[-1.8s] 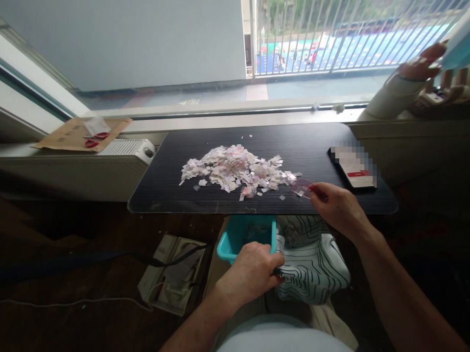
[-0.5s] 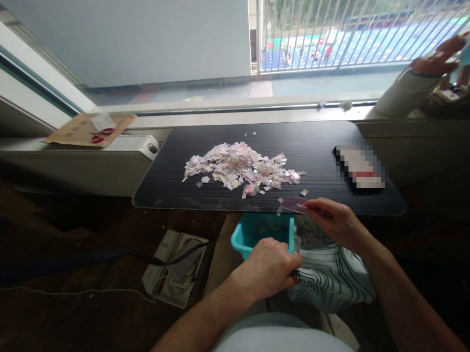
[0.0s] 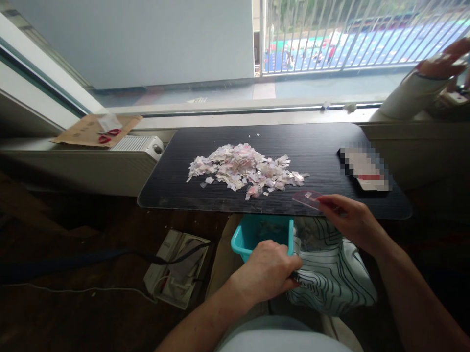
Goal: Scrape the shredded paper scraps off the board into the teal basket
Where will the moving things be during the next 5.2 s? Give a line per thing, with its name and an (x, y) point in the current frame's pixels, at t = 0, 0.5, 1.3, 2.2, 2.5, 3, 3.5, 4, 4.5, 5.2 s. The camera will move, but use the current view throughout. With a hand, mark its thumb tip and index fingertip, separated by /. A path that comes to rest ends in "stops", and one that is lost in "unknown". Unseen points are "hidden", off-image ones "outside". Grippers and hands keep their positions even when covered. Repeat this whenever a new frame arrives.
teal plastic basket: (263, 236) (249, 237) (233, 237) (220, 238) (225, 237) (230, 237) (234, 237) stops
white bin with black wavy stripes: (332, 266) (313, 259) (293, 252) (275, 256) (280, 257) (287, 260) (291, 260) (296, 261) stops
clear pink protractor: (308, 200) (321, 204) (275, 181) (285, 193) (285, 195) (290, 192) (285, 193) (285, 194) (288, 193) (291, 191)
pile of shredded paper scraps: (244, 168) (244, 168) (234, 168) (231, 168) (237, 168) stops
left hand: (297, 286)/(289, 272) (283, 274)/(278, 265) (267, 275)/(262, 264) (247, 271)/(248, 267) (252, 274)/(254, 269) (259, 277)/(260, 270) (262, 277)/(260, 270) (265, 280)/(263, 272) stops
right hand: (320, 208)/(316, 203) (333, 211)/(329, 207) (282, 185)/(276, 185) (295, 197)/(290, 196) (295, 199)/(289, 196) (298, 197)/(293, 193) (296, 198)/(291, 194) (293, 198)/(287, 194) (297, 197)/(292, 194) (300, 196)/(294, 192)

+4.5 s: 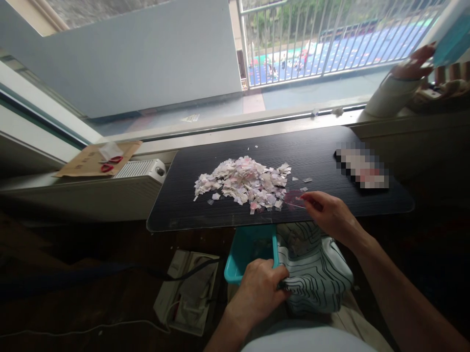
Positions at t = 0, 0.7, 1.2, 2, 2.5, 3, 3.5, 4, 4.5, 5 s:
teal plastic basket: (251, 250) (252, 250) (252, 251) (252, 252) (252, 252) (252, 252) (253, 253) (253, 252) (255, 253) (285, 247)
white bin with black wavy stripes: (314, 267) (315, 267) (315, 268) (314, 268) (314, 267) (315, 267) (315, 268) (315, 268) (317, 269) (358, 281)
clear pink protractor: (295, 199) (299, 198) (296, 199) (300, 196) (296, 202) (298, 197) (294, 202) (300, 196) (304, 194) (302, 202)
left hand: (287, 291)/(284, 282) (287, 291)/(283, 283) (288, 293)/(284, 283) (289, 293)/(284, 284) (288, 293)/(284, 284) (288, 293)/(284, 284) (290, 295)/(285, 284) (290, 294)/(285, 284) (292, 296)/(287, 285) (324, 308)/(315, 291)
right hand: (305, 203)/(299, 200) (308, 202)/(301, 198) (307, 203)/(301, 200) (310, 200)/(305, 196) (306, 204)/(300, 201) (307, 202)/(302, 198) (304, 206)/(298, 203) (310, 200)/(304, 196) (314, 198)/(309, 194) (317, 206)/(311, 203)

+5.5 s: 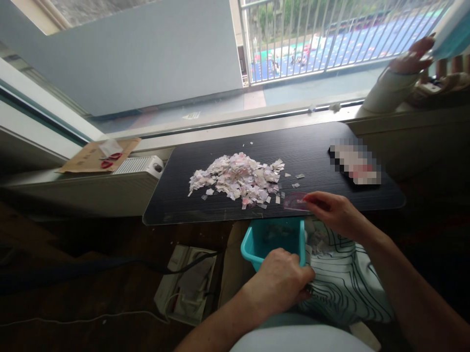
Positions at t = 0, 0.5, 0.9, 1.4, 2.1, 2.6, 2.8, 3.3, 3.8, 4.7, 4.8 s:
teal plastic basket: (274, 242) (269, 243) (266, 244) (259, 243) (256, 243) (255, 243) (252, 243) (247, 243) (243, 243) (268, 241) (269, 241)
white bin with black wavy stripes: (344, 274) (337, 271) (333, 269) (324, 264) (319, 260) (318, 260) (314, 260) (307, 257) (302, 257) (334, 263) (335, 264)
clear pink protractor: (297, 202) (285, 200) (284, 201) (276, 203) (286, 199) (279, 193) (286, 199) (290, 198) (302, 207) (302, 188) (304, 190)
left hand: (309, 298)/(301, 282) (305, 298)/(297, 281) (302, 296)/(293, 280) (293, 289)/(286, 276) (290, 286)/(283, 273) (288, 284)/(282, 273) (286, 283)/(280, 271) (279, 276)/(275, 267) (276, 272)/(272, 266) (302, 289)/(295, 275) (303, 289)/(296, 274)
right hand: (306, 205)/(302, 204) (299, 203)/(293, 201) (294, 205)/(290, 204) (288, 208)/(283, 206) (294, 203)/(291, 201) (292, 197)/(287, 195) (294, 200)/(290, 199) (302, 202)/(297, 201) (314, 209)/(311, 209) (312, 192)/(308, 190) (312, 194)/(309, 192)

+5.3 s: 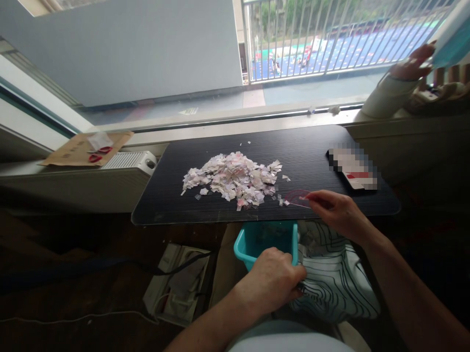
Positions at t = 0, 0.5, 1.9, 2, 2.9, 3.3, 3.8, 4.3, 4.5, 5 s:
clear pink protractor: (300, 199) (321, 187) (303, 209) (302, 200) (289, 200) (288, 201) (286, 197) (284, 200) (282, 200) (296, 205)
right hand: (309, 204)/(304, 201) (330, 193)/(326, 188) (314, 212)/(309, 211) (312, 206)/(308, 205) (299, 203)/(295, 202) (298, 204)/(294, 204) (295, 201)/(291, 198) (295, 204)/(290, 202) (294, 203)/(289, 202) (308, 210)/(304, 207)

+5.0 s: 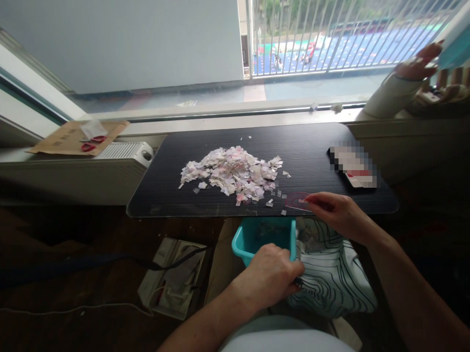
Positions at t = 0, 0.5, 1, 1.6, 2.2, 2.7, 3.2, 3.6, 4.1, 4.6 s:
teal plastic basket: (264, 241) (264, 241) (261, 241) (230, 244) (261, 241) (268, 241) stops
white bin with black wavy stripes: (333, 269) (333, 270) (329, 270) (291, 258) (326, 268) (334, 270) (336, 270) (335, 269) (333, 267) (333, 265)
clear pink protractor: (297, 201) (284, 198) (274, 212) (292, 212) (292, 190) (284, 199) (286, 204) (290, 204) (288, 182) (292, 188)
left hand: (298, 291)/(291, 277) (297, 293)/(291, 279) (294, 292)/(287, 278) (262, 279)/(261, 271) (293, 290)/(286, 276) (301, 290)/(294, 275) (303, 290)/(295, 275) (302, 290)/(294, 276) (300, 288)/(292, 274) (300, 285)/(293, 270)
right hand: (308, 206)/(304, 203) (295, 202)/(289, 200) (287, 211)/(282, 211) (303, 213)/(299, 213) (302, 197)/(298, 195) (295, 200)/(290, 201) (295, 205)/(291, 206) (301, 211)/(296, 211) (298, 185)/(293, 185) (304, 195)/(298, 193)

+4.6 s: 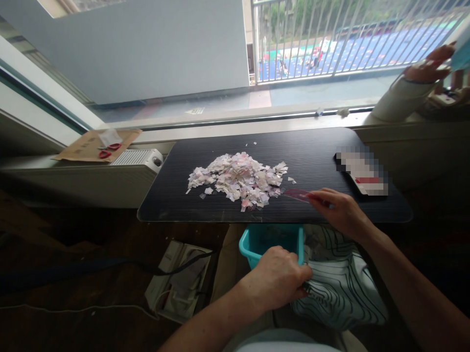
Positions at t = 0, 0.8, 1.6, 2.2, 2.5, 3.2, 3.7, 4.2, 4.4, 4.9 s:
teal plastic basket: (272, 246) (259, 249) (265, 248) (243, 251) (241, 251) (240, 251) stops
white bin with black wavy stripes: (341, 277) (327, 277) (336, 285) (308, 278) (303, 274) (303, 272) stops
clear pink protractor: (297, 195) (290, 199) (288, 221) (264, 193) (289, 188) (281, 196) (281, 197) (291, 198) (286, 198) (295, 200)
left hand: (306, 296)/(299, 280) (294, 297)/(285, 282) (302, 301)/(293, 284) (277, 296)/(271, 283) (274, 294)/(268, 282) (273, 292)/(268, 281) (271, 291)/(268, 281) stops
right hand: (310, 202)/(304, 200) (301, 207)/(298, 206) (301, 223)/(299, 223) (273, 195)/(270, 195) (298, 193)/(294, 191) (293, 202)/(289, 200) (295, 202)/(289, 200) (303, 203)/(298, 201) (300, 202)/(295, 200) (305, 204)/(300, 204)

